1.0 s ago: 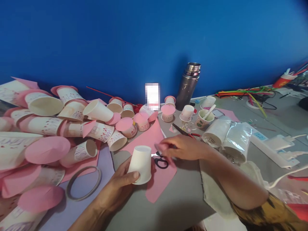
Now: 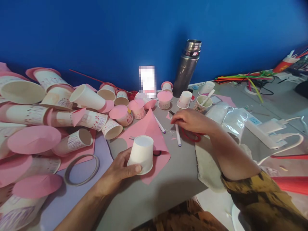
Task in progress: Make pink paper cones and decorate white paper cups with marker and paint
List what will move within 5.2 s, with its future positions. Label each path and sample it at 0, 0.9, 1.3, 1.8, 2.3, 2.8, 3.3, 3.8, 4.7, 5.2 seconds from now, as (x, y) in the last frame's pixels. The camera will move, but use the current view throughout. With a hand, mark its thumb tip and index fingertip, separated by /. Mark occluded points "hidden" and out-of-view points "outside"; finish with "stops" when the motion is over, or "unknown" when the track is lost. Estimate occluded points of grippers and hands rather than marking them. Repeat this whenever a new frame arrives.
white paper cup: (141, 155) (134, 149) (135, 150) (134, 153) (132, 144) (135, 147) (135, 148) (133, 150) (136, 152) (137, 152)
white marker with lilac end: (178, 135) (167, 130) (170, 136) (179, 114) (168, 119) (164, 128) (158, 146) (161, 145) (157, 152) (157, 151)
left hand: (143, 168)/(148, 158) (132, 154)/(142, 156) (133, 156)/(146, 152) (122, 162)/(144, 148) (121, 144)/(140, 142) (127, 144)/(141, 141) (129, 144)/(142, 142) (126, 145)/(140, 142) (131, 144)/(143, 142) (130, 144)/(143, 141)
right hand: (177, 125)/(170, 129) (175, 133)/(172, 133) (173, 132)/(170, 135) (175, 109)/(176, 114) (164, 117)/(164, 121) (160, 129)/(161, 130) (153, 149)/(153, 147) (155, 148)/(156, 147) (152, 155)/(151, 153) (152, 153)/(151, 152)

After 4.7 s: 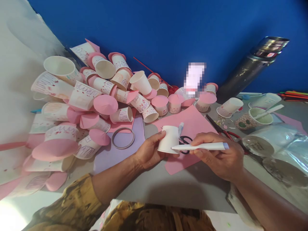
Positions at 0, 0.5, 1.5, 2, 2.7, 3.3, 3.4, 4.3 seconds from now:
white marker with lilac end: (200, 147) (201, 146) (202, 148) (203, 146) (205, 148) (208, 148) stops
right hand: (192, 148)/(190, 146) (193, 146)/(191, 145) (195, 147)/(192, 147) (196, 143)/(194, 144) (198, 146)/(195, 147) stops

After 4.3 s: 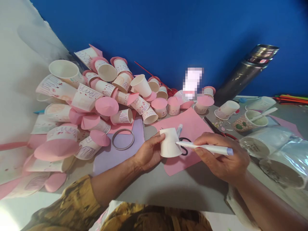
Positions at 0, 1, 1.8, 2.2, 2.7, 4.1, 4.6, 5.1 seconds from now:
right hand: (196, 146)/(194, 147) (197, 145)/(195, 148) (194, 149)/(192, 151) (195, 147)/(193, 150) (194, 150)/(192, 154) (198, 144)/(197, 147) (200, 145)/(198, 149) (200, 145)/(199, 149)

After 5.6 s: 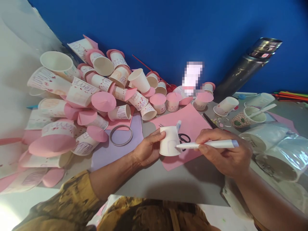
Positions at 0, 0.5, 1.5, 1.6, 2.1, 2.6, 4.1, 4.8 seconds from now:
white marker with lilac end: (207, 145) (202, 147) (203, 151) (204, 144) (201, 148) (206, 146) (205, 139) (204, 139)
right hand: (198, 143)/(196, 147) (194, 146)/(192, 150) (195, 148)/(194, 153) (195, 146)/(194, 150) (192, 148)/(191, 152) (199, 144)/(198, 148) (197, 138)/(196, 139) (195, 138)/(195, 139)

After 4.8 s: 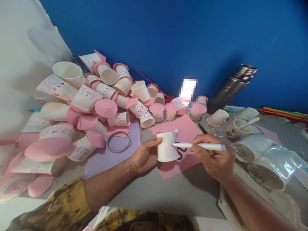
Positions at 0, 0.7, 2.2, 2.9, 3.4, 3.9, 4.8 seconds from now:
white paper cup: (167, 147) (167, 147) (169, 149) (169, 148) (165, 145) (162, 142) (160, 142)
white marker with lilac end: (199, 146) (199, 147) (202, 148) (206, 145) (200, 133) (195, 132) (194, 127)
left hand: (163, 138)/(169, 136) (165, 140)/(170, 137) (166, 141)/(171, 138) (165, 138)/(174, 138) (160, 133)/(169, 137) (157, 129)/(166, 134) (156, 129)/(168, 132)
right hand: (191, 145)/(191, 147) (192, 145)/(191, 148) (194, 146)/(193, 148) (198, 141)/(197, 146) (200, 128)/(198, 134) (197, 126)/(194, 133) (189, 126)/(189, 128)

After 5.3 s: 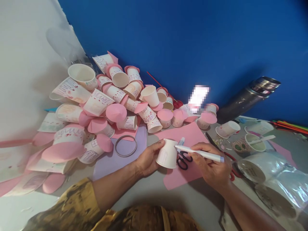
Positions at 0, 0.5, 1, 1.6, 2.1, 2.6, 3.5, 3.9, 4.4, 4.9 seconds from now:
white marker with lilac end: (200, 153) (199, 154) (198, 155) (200, 155) (201, 153) (203, 154) (202, 157) (201, 158) (199, 161) (201, 161)
right hand: (192, 152)/(191, 152) (191, 153)/(190, 153) (190, 154)/(190, 154) (193, 153)/(192, 154) (193, 152)/(192, 153) (194, 151)/(193, 153) (194, 154)/(192, 156) (192, 156)/(191, 157) (190, 161)/(188, 160) (192, 158)/(191, 160)

